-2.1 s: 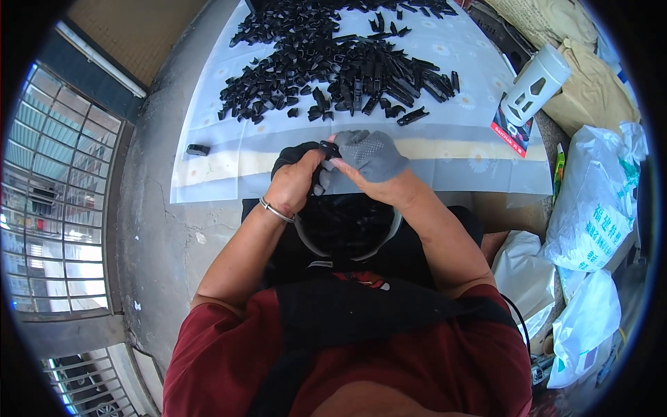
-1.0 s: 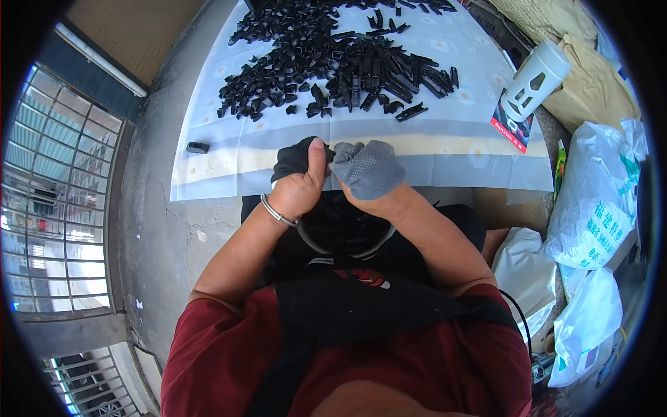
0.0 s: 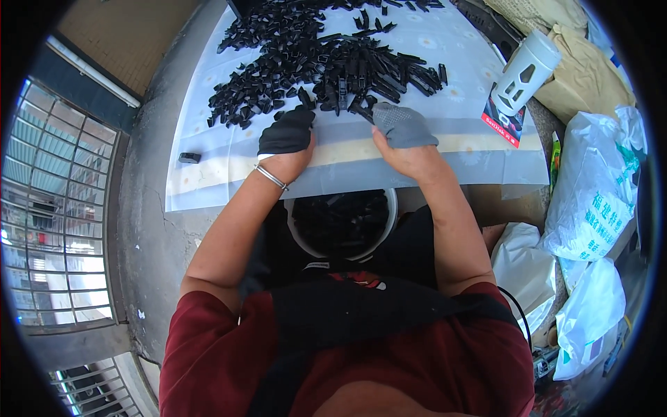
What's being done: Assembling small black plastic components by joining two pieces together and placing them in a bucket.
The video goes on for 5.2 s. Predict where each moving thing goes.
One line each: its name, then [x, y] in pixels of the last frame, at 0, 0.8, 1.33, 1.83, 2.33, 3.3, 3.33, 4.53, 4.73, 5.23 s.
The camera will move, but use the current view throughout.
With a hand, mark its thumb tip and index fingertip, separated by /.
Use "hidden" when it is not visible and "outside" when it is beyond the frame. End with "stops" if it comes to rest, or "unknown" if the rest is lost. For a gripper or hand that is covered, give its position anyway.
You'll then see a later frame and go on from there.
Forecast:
long black plastic clip: [364, 112] [305, 167] [307, 165] [301, 167] [300, 169] hidden hidden hidden hidden hidden
long black plastic clip: hidden hidden hidden hidden hidden hidden hidden [326, 157] [331, 169] [330, 178]
left hand: [306, 126]/[311, 119] [293, 154]/[312, 163] [293, 148]/[305, 166] [293, 149]/[310, 164] [296, 153]/[302, 171] [290, 123]/[296, 114] [290, 125]/[295, 116] [311, 156]/[311, 132] [319, 158]/[320, 141] [322, 171]/[315, 159]
right hand: [379, 127]/[376, 116] [313, 175]/[313, 158] [327, 175]/[333, 164] [318, 177]/[315, 159] [323, 184]/[318, 178] [383, 108]/[381, 100] [384, 105]/[381, 97] [335, 161]/[330, 144] [332, 177]/[330, 158] [328, 189]/[325, 169]

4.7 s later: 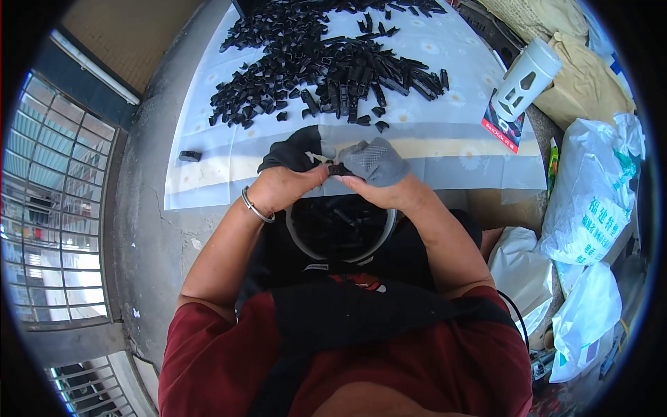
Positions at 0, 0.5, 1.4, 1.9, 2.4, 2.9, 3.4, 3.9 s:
long black plastic clip: hidden hidden hidden hidden [432, 113] [413, 131] [355, 173] [329, 167]
left hand: [329, 158]/[330, 142] [331, 171]/[323, 159] [334, 154]/[334, 171] [364, 160]/[355, 140] [366, 140]/[367, 129] [346, 155]/[349, 149] [347, 178]/[347, 162] [312, 151]/[317, 173]
right hand: [341, 177]/[339, 159] [337, 189]/[333, 170] [342, 182]/[344, 169] [421, 90]/[422, 79] [430, 115]/[426, 106] [416, 143]/[415, 127] [356, 184]/[357, 167] [342, 178]/[344, 164]

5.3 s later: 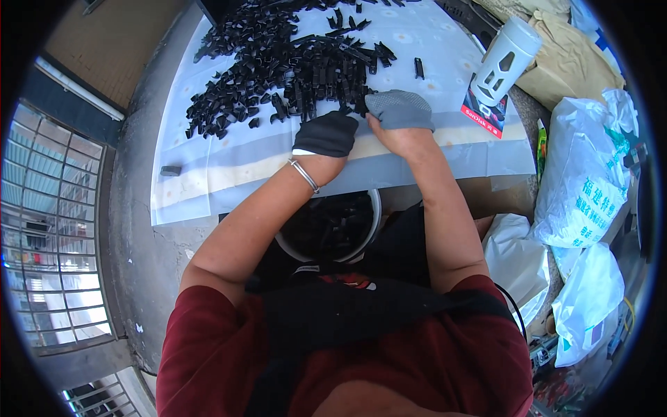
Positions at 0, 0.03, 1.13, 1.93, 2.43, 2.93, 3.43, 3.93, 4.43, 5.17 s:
long black plastic clip: [321, 126] [321, 126] [321, 126] [304, 143] [293, 154] [300, 162] [304, 169] hidden hidden hidden
small black plastic cap: hidden hidden [241, 134] [247, 147] [250, 155] [265, 169] hidden hidden hidden hidden
left hand: [345, 138]/[352, 127] [343, 139]/[349, 130] [279, 162]/[296, 179] [239, 129]/[238, 121] [252, 150]/[253, 140] [266, 156]/[279, 171] [278, 159]/[286, 176] [332, 115]/[330, 104] [337, 133]/[332, 122] [273, 172]/[288, 175]
right hand: [374, 115]/[377, 104] [378, 116]/[381, 105] [314, 183]/[319, 169] [291, 139]/[308, 129] [284, 167]/[284, 154] [286, 179]/[289, 167] [300, 188]/[296, 180] [364, 114]/[362, 101] [396, 117]/[397, 108] [282, 195]/[284, 176]

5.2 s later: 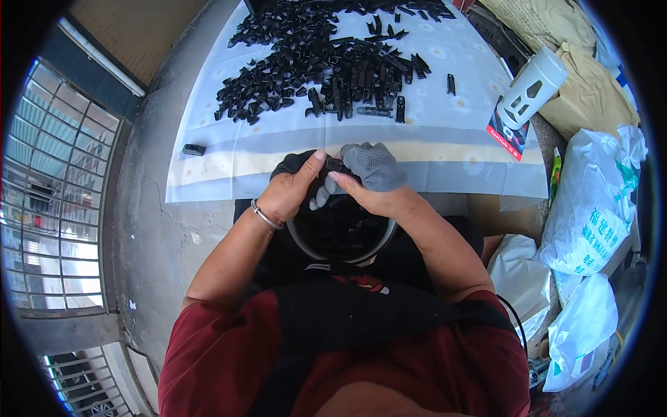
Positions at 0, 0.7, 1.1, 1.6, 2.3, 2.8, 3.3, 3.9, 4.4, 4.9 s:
long black plastic clip: [373, 111] [373, 111] [373, 111] [362, 110] [330, 164] [340, 160] hidden hidden hidden hidden
long black plastic clip: [400, 108] [400, 108] [400, 108] [400, 108] [400, 108] [400, 108] [400, 108] hidden hidden [372, 96]
left hand: [326, 156]/[336, 161] [320, 142]/[321, 161] [322, 152]/[315, 167] [303, 110]/[308, 102] [318, 150]/[334, 156] [322, 139]/[326, 165] [323, 144]/[313, 155] [289, 111]/[284, 100] [281, 116]/[283, 107] [272, 116]/[262, 99]
right hand: [334, 179]/[335, 161] [343, 176]/[345, 165] [332, 183]/[334, 172] [373, 120]/[369, 108] [329, 173]/[332, 150] [349, 171]/[352, 157] [332, 177]/[333, 167] [383, 113]/[384, 101] [392, 92]/[396, 81] [358, 108]/[362, 96]

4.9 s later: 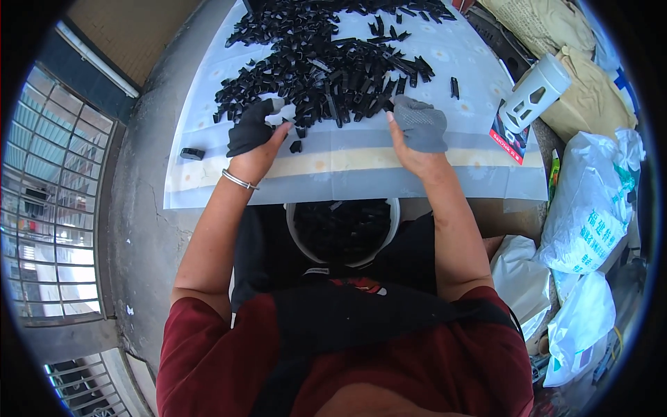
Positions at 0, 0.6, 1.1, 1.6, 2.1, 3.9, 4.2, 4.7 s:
long black plastic clip: [390, 106] [377, 173] [375, 188] [350, 184] [351, 189] hidden hidden hidden
long black plastic clip: hidden hidden hidden hidden hidden [345, 178] [362, 181] [367, 176]
small black plastic cap: [296, 147] [296, 147] [296, 147] [296, 147] [296, 147] hidden hidden [344, 167]
left hand: [290, 127]/[277, 108] [362, 169]/[358, 150] [351, 162]/[360, 167] [323, 163]/[334, 182] [333, 168]/[333, 186] [324, 180]/[325, 168] [343, 187]/[345, 175] [347, 176]/[355, 170]
right hand: [383, 122]/[385, 108] [353, 188]/[352, 166] [356, 196]/[360, 168] [361, 195]/[365, 183] [359, 199]/[359, 184] [339, 181]/[342, 160] [354, 187]/[355, 164] [365, 187]/[366, 175]

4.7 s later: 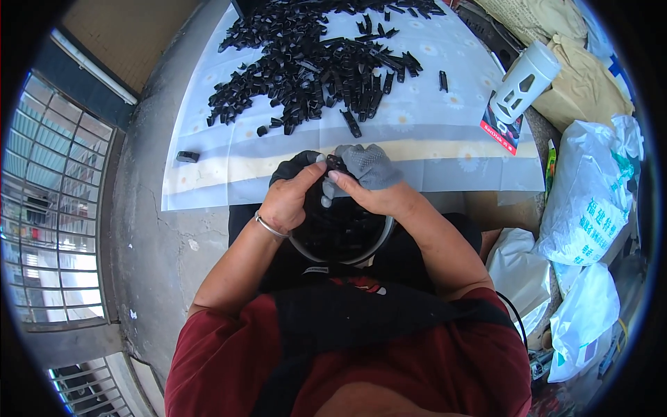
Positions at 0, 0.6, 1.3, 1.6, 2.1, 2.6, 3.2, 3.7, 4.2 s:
long black plastic clip: [337, 165] [339, 169] [338, 167] [325, 171] hidden hidden hidden hidden hidden
long black plastic clip: [351, 123] [351, 123] [351, 123] [351, 123] [344, 116] [322, 156] [330, 167] hidden hidden
small black plastic cap: hidden hidden [287, 132] [287, 132] [298, 150] [310, 168] [308, 169] hidden hidden
left hand: [318, 165]/[326, 159] [322, 160]/[330, 157] [308, 152]/[317, 174] [316, 158]/[317, 173] [286, 128]/[277, 120] [303, 164]/[295, 147] [296, 155]/[314, 167] [312, 167]/[307, 182] [303, 134]/[299, 124]
right hand: [334, 174]/[336, 163] [338, 177]/[340, 163] [346, 178]/[349, 164] [336, 186]/[335, 179] [349, 135]/[348, 128] [323, 167]/[322, 152] [335, 179]/[335, 164] [328, 190]/[325, 180] [370, 125]/[355, 112]

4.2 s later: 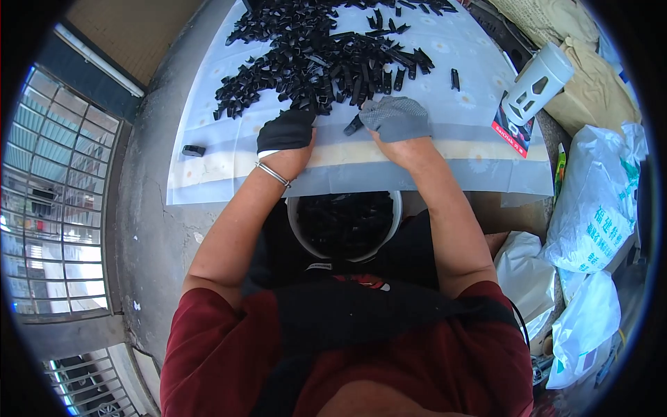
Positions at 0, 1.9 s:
left hand: [312, 131]/[307, 119] [311, 153]/[320, 175]
right hand: [382, 123]/[367, 109] [348, 186]/[350, 174]

